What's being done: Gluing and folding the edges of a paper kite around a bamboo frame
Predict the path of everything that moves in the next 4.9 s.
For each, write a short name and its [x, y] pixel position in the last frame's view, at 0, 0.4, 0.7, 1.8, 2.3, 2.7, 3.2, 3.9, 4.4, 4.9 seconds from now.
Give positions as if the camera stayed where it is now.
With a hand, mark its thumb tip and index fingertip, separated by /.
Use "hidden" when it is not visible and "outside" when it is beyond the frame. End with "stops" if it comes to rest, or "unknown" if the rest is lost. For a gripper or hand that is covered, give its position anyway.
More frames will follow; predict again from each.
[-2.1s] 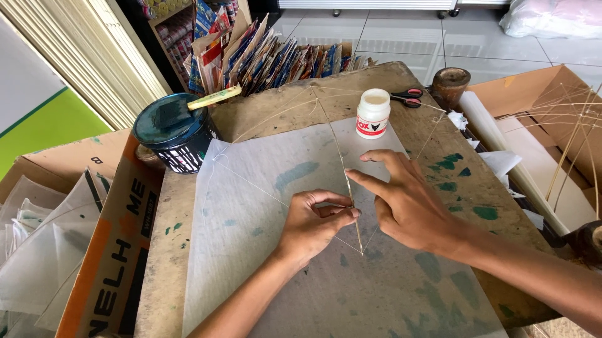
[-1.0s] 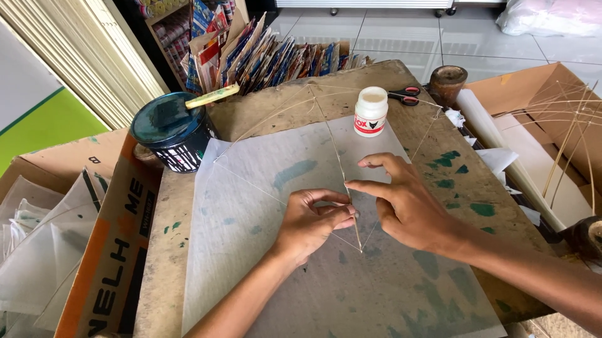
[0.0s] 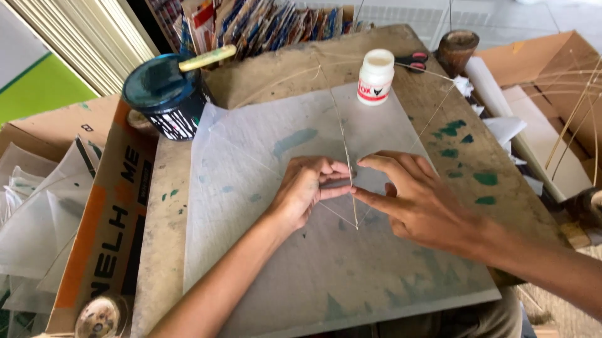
left hand: [331, 164]/[346, 168] [346, 171]/[349, 168] [349, 173]/[349, 168] [349, 171]/[349, 169] [347, 173]/[348, 170] [348, 174]/[348, 173] [348, 174]/[346, 172] [341, 167]/[346, 171] stops
right hand: [393, 187]/[352, 190] [397, 183]/[357, 190] [399, 182]/[355, 187] [392, 195]/[353, 214] [387, 199]/[350, 221] [392, 170]/[351, 189] [402, 193]/[346, 208] [398, 225]/[346, 232] [395, 224]/[347, 227] [388, 203]/[347, 194]

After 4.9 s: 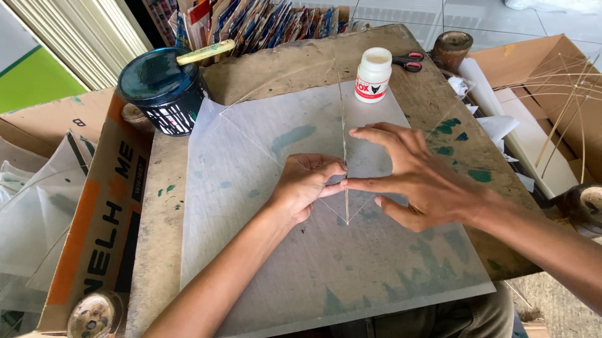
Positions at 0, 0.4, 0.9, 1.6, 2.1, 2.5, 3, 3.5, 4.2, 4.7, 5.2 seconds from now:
bamboo kite frame with string: [343, 133] [342, 133] [342, 135] [342, 135] [344, 134] [343, 135] [341, 134] [341, 135] [341, 141] [336, 160] [336, 160]
white glue jar with red label: [373, 76] [373, 76] [373, 76] [373, 76] [373, 76] [373, 76] [373, 76] [373, 76] [373, 76] [379, 88] [385, 30]
left hand: [343, 166]/[345, 171] [343, 165]/[344, 171] [341, 167]/[343, 173] [343, 169]/[343, 173] [346, 171]/[348, 170] [334, 164]/[345, 166] [330, 161]/[342, 166] [340, 167]/[344, 168] [348, 180]/[346, 174] [352, 102]/[344, 77] [357, 48]/[349, 28]
right hand: [386, 199]/[346, 190] [386, 193]/[343, 180] [390, 200]/[346, 186] [386, 198]/[344, 183] [390, 189]/[352, 169] [389, 194]/[348, 173] [388, 192]/[346, 175] [384, 161]/[367, 113] [371, 122]/[400, 73] [371, 110]/[403, 58] [375, 54]/[408, 5]

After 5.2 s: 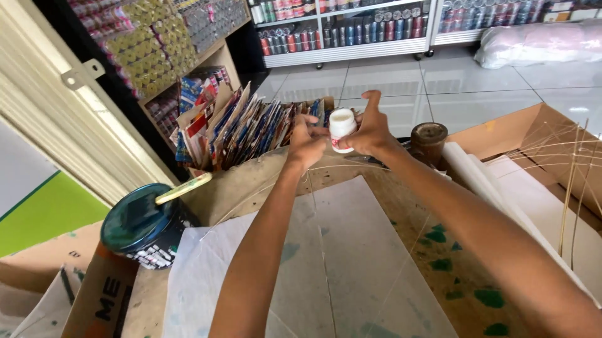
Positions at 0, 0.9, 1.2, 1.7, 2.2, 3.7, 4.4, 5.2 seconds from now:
bamboo kite frame with string: [322, 249] [317, 246] [302, 239] [242, 107] [98, 216] [224, 278] [252, 270] [251, 291]
left hand: [325, 138]/[314, 120] [326, 166]/[331, 164] [317, 147]/[327, 148] [237, 69]/[233, 50] [58, 226]/[37, 208] [104, 260]/[98, 248] [101, 305]/[121, 286] outside
right hand: [342, 144]/[365, 98] [363, 152]/[376, 112] [436, 55]/outside [385, 116]/[423, 14] [316, 313]/[306, 231] outside outside outside

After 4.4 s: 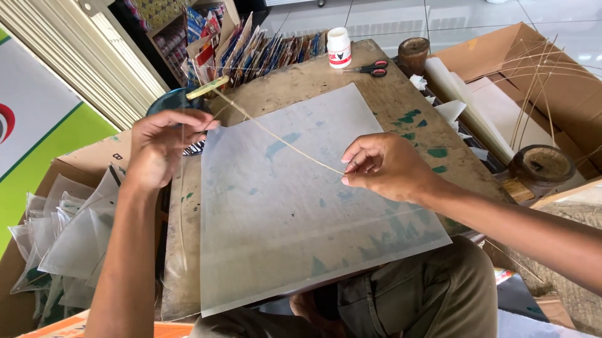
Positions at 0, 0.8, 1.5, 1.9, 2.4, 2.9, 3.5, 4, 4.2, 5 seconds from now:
bamboo kite frame with string: [277, 138] [277, 159] [295, 168] [294, 169] [303, 175] [302, 177] stops
left hand: [186, 136]/[200, 120] [308, 172]/[320, 172] [319, 184]/[322, 192] [318, 185]/[320, 193] [320, 186]/[318, 196] [320, 190]/[319, 199] [324, 192]/[321, 202] stops
right hand: [350, 182]/[343, 165] [342, 193]/[337, 177] [348, 201]/[343, 187] [376, 208]/[364, 198] [386, 216]/[365, 204] [395, 219]/[373, 212] stops

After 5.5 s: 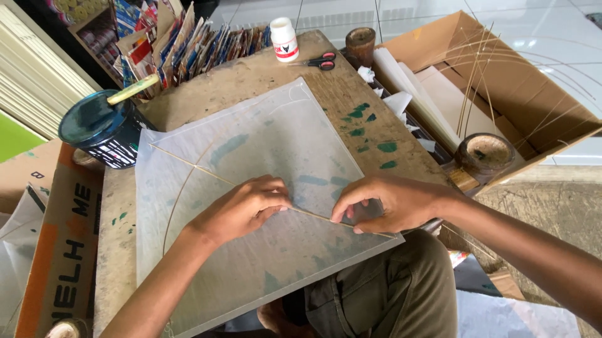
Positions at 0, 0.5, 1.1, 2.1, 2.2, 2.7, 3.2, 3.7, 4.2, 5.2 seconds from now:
left hand: [281, 204]/[280, 215] [280, 203]/[279, 215] [278, 203]/[283, 212] [277, 203]/[287, 211] [278, 203]/[287, 211] [277, 203]/[290, 209] [277, 208]/[291, 205] [280, 212]/[287, 209] [281, 214]/[287, 213] [275, 213]/[292, 211]
right hand: [358, 228]/[334, 222] [360, 224]/[335, 222] [364, 228]/[336, 221] [362, 232]/[343, 215] [361, 232]/[348, 223] [368, 233]/[352, 229] [379, 242]/[359, 233] [390, 238]/[367, 232] [390, 242]/[367, 236] [380, 245]/[360, 236]

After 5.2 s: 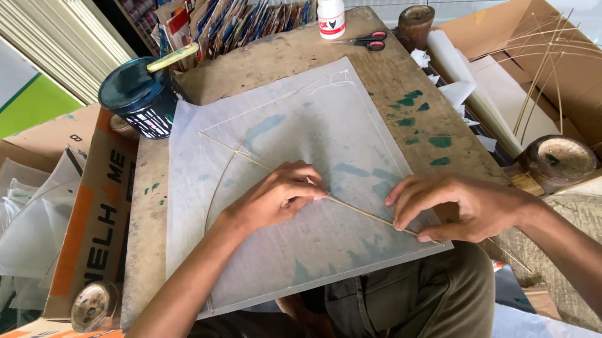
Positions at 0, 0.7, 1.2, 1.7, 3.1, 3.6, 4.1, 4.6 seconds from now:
left hand: [310, 199]/[328, 200] [311, 197]/[330, 199] [315, 207]/[326, 201] [324, 233]/[353, 211] [311, 239]/[354, 211] [301, 226]/[338, 208] [293, 224]/[327, 205] [284, 213]/[310, 195]
right hand: [423, 245]/[403, 234] [425, 242]/[403, 235] [426, 241]/[402, 235] [428, 237]/[398, 233] [435, 232]/[374, 227] [416, 227]/[364, 221] [392, 221]/[352, 216] [369, 220]/[336, 205]

